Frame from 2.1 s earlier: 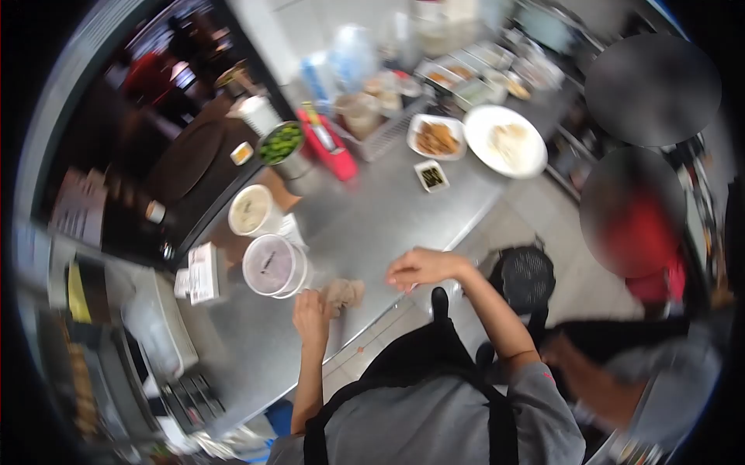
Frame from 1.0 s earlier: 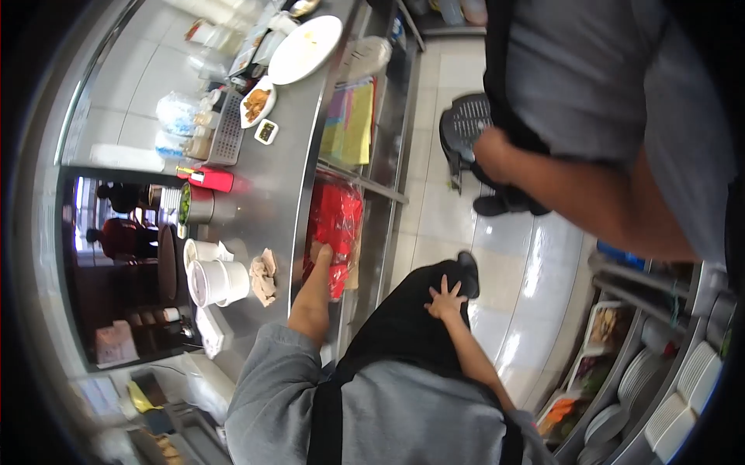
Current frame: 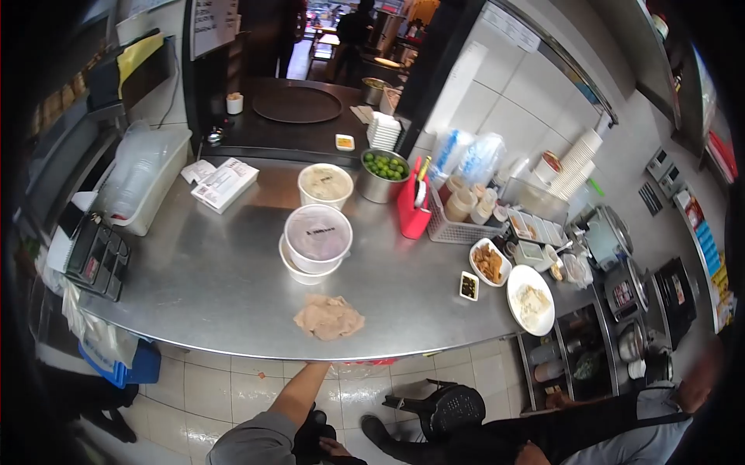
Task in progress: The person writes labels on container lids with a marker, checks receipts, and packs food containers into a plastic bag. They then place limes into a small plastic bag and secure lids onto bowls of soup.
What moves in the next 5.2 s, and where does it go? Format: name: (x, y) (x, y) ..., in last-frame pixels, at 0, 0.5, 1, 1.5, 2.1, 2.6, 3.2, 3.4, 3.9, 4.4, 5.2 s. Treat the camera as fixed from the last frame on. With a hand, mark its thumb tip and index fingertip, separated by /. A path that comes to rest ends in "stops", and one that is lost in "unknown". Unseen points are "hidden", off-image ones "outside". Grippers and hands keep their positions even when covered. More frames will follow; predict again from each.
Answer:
red carrier bag: (363, 363) (327, 375) (272, 417) (148, 375) (118, 342) (159, 333) outside outside (164, 387) (162, 297) (193, 258)
left hand: (340, 340)/(335, 335) (345, 407)/(347, 397) (261, 432)/(263, 387) (134, 388)/(144, 377) (123, 355)/(125, 343) (118, 306)/(126, 301) (231, 452)/(228, 451) (264, 423)/(274, 419) (137, 362)/(155, 361) (107, 296)/(107, 276) (143, 293)/(144, 260)
right hand: (320, 437)/(326, 430) (364, 352)/(355, 348) (286, 437)/(283, 434) (153, 349)/(154, 339) (120, 345)/(129, 349) (229, 390)/(247, 387) outside outside (202, 424)/(205, 413) (233, 298)/(228, 285) (348, 191)/(346, 198)

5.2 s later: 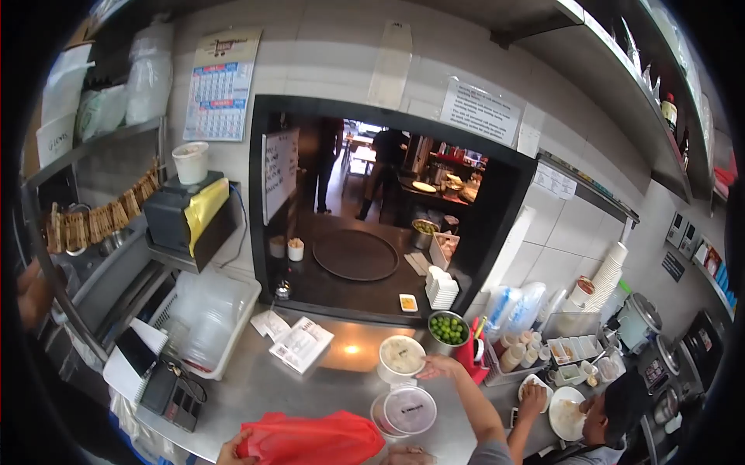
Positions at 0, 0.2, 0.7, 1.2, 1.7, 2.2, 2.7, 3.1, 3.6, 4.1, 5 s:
red carrier bag: (312, 439) (311, 447) (332, 449) (299, 446) (289, 443) (303, 443) (302, 437) (295, 436) (293, 436) (298, 428) (291, 427)
lidded paper tub of cream-colored food: (402, 357) (390, 356) (296, 395) (301, 450) (309, 436) (311, 434) (313, 421) (311, 410) (317, 414) stops
left hand: (260, 461)/(254, 433) (262, 460)/(261, 434) (279, 447)/(284, 430) (263, 448)/(271, 422) (247, 445)/(255, 429) outside/(281, 448) outside/(295, 442) (277, 461)/(281, 447) (271, 461)/(268, 458) (267, 455)/(265, 455) (265, 445)/(271, 436)
right hand: (421, 359)/(417, 363) (408, 359)/(406, 361) (327, 393)/(324, 392) (327, 450)/(327, 452) (331, 420)/(334, 418) (322, 409)/(320, 404) (329, 397)/(327, 394) (331, 392)/(330, 390) (337, 395)/(339, 390) (340, 380)/(342, 379) (417, 399)/(430, 384)

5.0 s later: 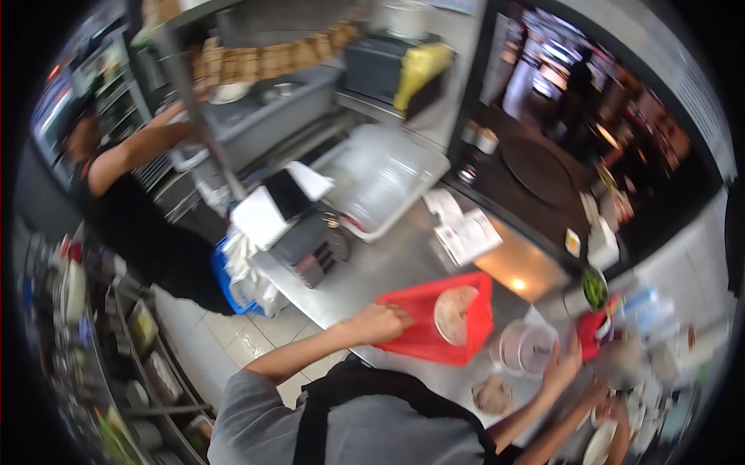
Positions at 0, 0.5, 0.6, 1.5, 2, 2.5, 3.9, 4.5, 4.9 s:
red carrier bag: (436, 320) (428, 325) (430, 326) (437, 318) (439, 314) (447, 307) (470, 330) (439, 333) (444, 339)
lidded tub of purple food: (536, 350) (535, 332) (534, 323) (501, 282) stops
lidded white tub of pale food: (510, 348) (510, 348) (510, 348) (520, 326) (531, 335) (420, 315) (412, 323) stops
left hand: (398, 330)/(409, 321) (385, 333)/(392, 306) (385, 332)/(398, 305) (377, 311)/(370, 298) (378, 314)/(385, 314) (366, 305)/(372, 309) (419, 320)/(427, 283) (418, 325)/(429, 300) (376, 295)/(395, 271)
right hand: (557, 344)/(574, 336) (557, 341)/(553, 350) (557, 329)/(553, 338) (537, 331)/(541, 332) (538, 359)/(536, 362) (445, 337)/(445, 340) (499, 358)/(499, 355) (376, 332)/(375, 328) (442, 332)/(447, 328)

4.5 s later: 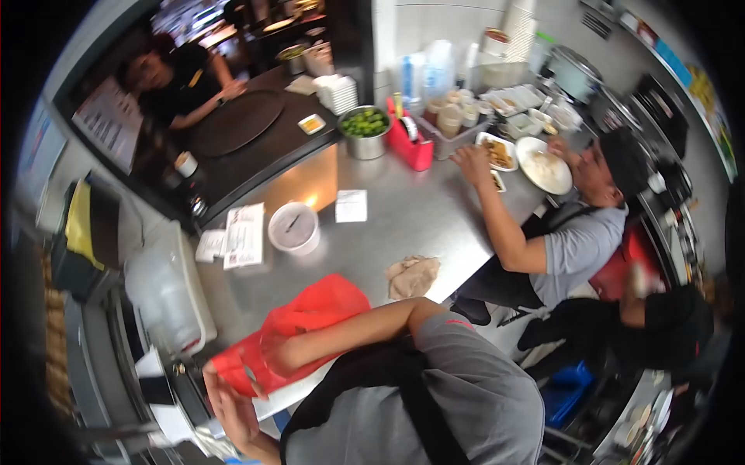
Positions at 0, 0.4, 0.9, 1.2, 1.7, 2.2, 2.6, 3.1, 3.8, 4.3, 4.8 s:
red carrier bag: (291, 331) (292, 335) (283, 351) (262, 356) (270, 335) (277, 335) (294, 330) (318, 337) (304, 330) stops
left hand: (224, 390)/(222, 356) (207, 397)/(200, 363) (215, 402)/(185, 364) (197, 418)/(160, 354) (199, 390)/(176, 344) (203, 382)/(190, 343) (210, 382)/(205, 344) (240, 416)/(200, 367) (183, 408)/(196, 362) (183, 401)/(203, 369) (186, 393)/(207, 365)
right hand: (286, 374)/(284, 372) (293, 328)/(292, 319) (321, 302)/(299, 269) (306, 292)/(282, 263) (305, 272)/(287, 253) (301, 271)/(285, 247) (307, 280)/(288, 243) (321, 275)/(296, 251) (322, 249)/(300, 244) (338, 238)/(327, 215) outside

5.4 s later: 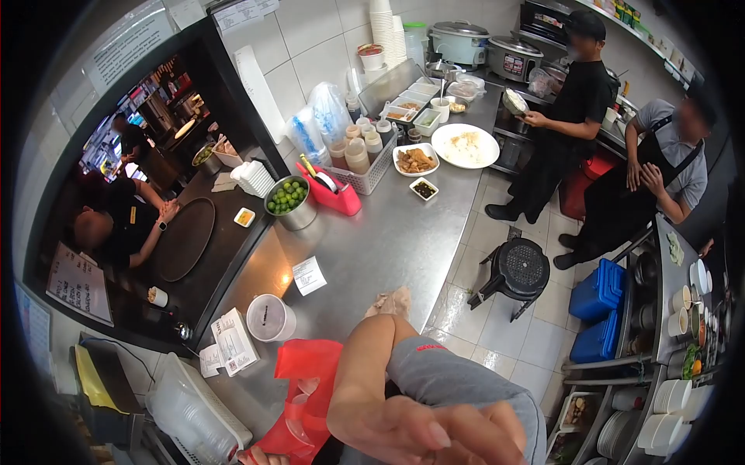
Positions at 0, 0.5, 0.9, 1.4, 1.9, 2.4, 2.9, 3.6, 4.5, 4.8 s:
red carrier bag: (300, 398) (281, 421) (264, 454) outside outside (283, 439) (276, 432) (275, 403) (299, 384) (297, 390)
lidded tub of purple food: (270, 319) (270, 319) (264, 322) (259, 429) (289, 420) (315, 409) stops
small white receipt: (309, 276) (309, 276) (309, 276) (309, 276) (309, 276) (309, 276) (309, 276) (309, 276) (243, 256) (305, 391)
left hand: outside/(241, 457) outside/(262, 463) outside outside outside/(229, 464) outside/(220, 453) outside/(206, 451) outside/(232, 443) outside/(286, 451) outside/(271, 459)
right hand: outside (224, 282)/(236, 283) (269, 305)/(278, 308) (238, 400)/(242, 400) (284, 404)/(290, 394) (302, 386)/(296, 369) (267, 367)/(235, 335) (364, 329)/(355, 309) (274, 256)/(258, 253) (316, 373)/(301, 382)

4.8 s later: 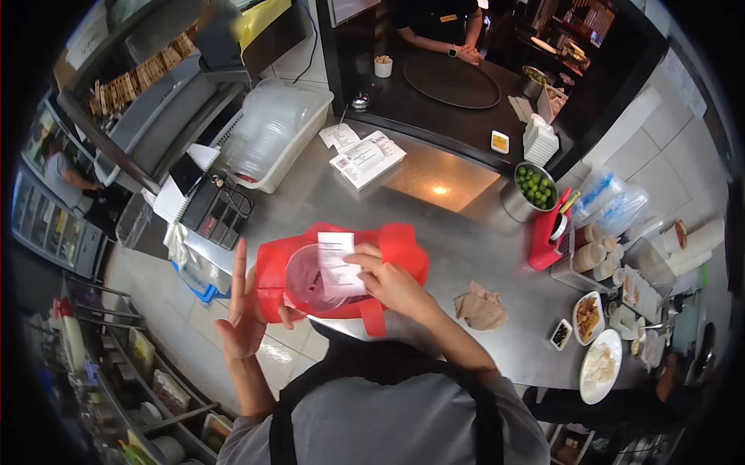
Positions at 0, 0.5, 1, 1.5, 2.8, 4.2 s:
red carrier bag: (343, 273) (355, 278) (347, 277) (378, 288) (455, 255) (460, 75)
lidded paper tub of cream-colored food: (373, 266) (373, 266) (373, 266) (373, 266) (461, 276) hidden
lidded tub of purple food: (312, 278) (312, 278) (312, 278) (312, 278) (407, 243) (446, 51)
small white receipt: (340, 265) (387, 270) (375, 267) (419, 281) (469, 269) hidden
left hand: (215, 329)/(246, 245) (286, 345)/(282, 268) (254, 324)/(259, 244) (277, 282)/(255, 224) (317, 161)/(377, 146) (440, 183)/(459, 162)
right hand: (365, 278)/(350, 263) (409, 283)/(401, 267) (390, 286)/(388, 260) (441, 266)/(463, 211) (563, 259)/(555, 209) (486, 197)/(472, 182)

